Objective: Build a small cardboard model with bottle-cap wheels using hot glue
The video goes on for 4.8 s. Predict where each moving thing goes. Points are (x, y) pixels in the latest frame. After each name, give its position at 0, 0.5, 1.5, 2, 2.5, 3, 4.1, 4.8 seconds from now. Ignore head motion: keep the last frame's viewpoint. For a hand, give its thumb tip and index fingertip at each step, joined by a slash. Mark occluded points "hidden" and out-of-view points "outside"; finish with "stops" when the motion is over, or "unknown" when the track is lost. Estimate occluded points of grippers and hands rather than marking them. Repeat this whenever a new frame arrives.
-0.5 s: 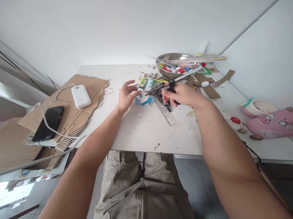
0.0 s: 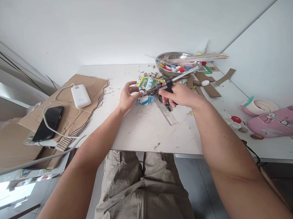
black hot glue gun: (163, 87) (163, 88) (168, 85) (168, 87) (168, 87) (173, 83) (153, 85) (187, 84)
left hand: (142, 93)/(136, 83) (141, 92)/(136, 83) (144, 96)/(139, 86) (144, 96)/(139, 86) (144, 97)/(140, 84) (143, 104)/(141, 89) (145, 104)/(141, 91) (141, 86)/(136, 84)
right hand: (150, 91)/(163, 103) (149, 91)/(163, 103) (155, 92)/(167, 102) (155, 93)/(166, 102) (153, 94)/(166, 102) (160, 91)/(169, 97) (140, 96)/(148, 93) (173, 91)/(179, 87)

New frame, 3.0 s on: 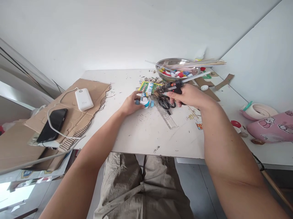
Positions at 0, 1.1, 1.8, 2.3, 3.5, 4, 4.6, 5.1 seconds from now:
black hot glue gun: (171, 88) (154, 89) (185, 89) (182, 91) (166, 96) (172, 99) stops
black pen: hidden hidden hidden hidden hidden hidden (183, 111) (145, 96)
left hand: (144, 108)/(142, 94) (145, 108)/(142, 95) (141, 90)/(137, 89) (137, 85)/(129, 93) (137, 83)/(132, 93) (137, 86)/(132, 89) (132, 77)/(129, 94) (141, 80)/(139, 88)
right hand: (159, 96)/(169, 101) (140, 100)/(148, 97) (172, 95)/(178, 91) (176, 97)/(175, 94) (160, 111)/(161, 112) (171, 113)/(165, 110) (190, 114)/(203, 118) (148, 100)/(149, 103)

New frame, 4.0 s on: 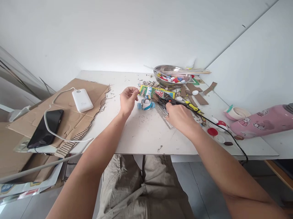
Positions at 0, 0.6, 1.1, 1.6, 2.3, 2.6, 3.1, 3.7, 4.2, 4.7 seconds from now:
black pen: hidden (185, 113) (150, 98) (174, 88) (160, 115) stops
left hand: (138, 89)/(134, 92) (136, 79)/(132, 96) (146, 84)/(143, 91) (145, 88)/(138, 92) (143, 93)/(146, 98) stops
right hand: (169, 114)/(163, 112) (191, 115)/(203, 119) (152, 102)/(152, 105) (170, 93)/(163, 88) (151, 109)/(148, 114) (150, 108)/(147, 113) stops

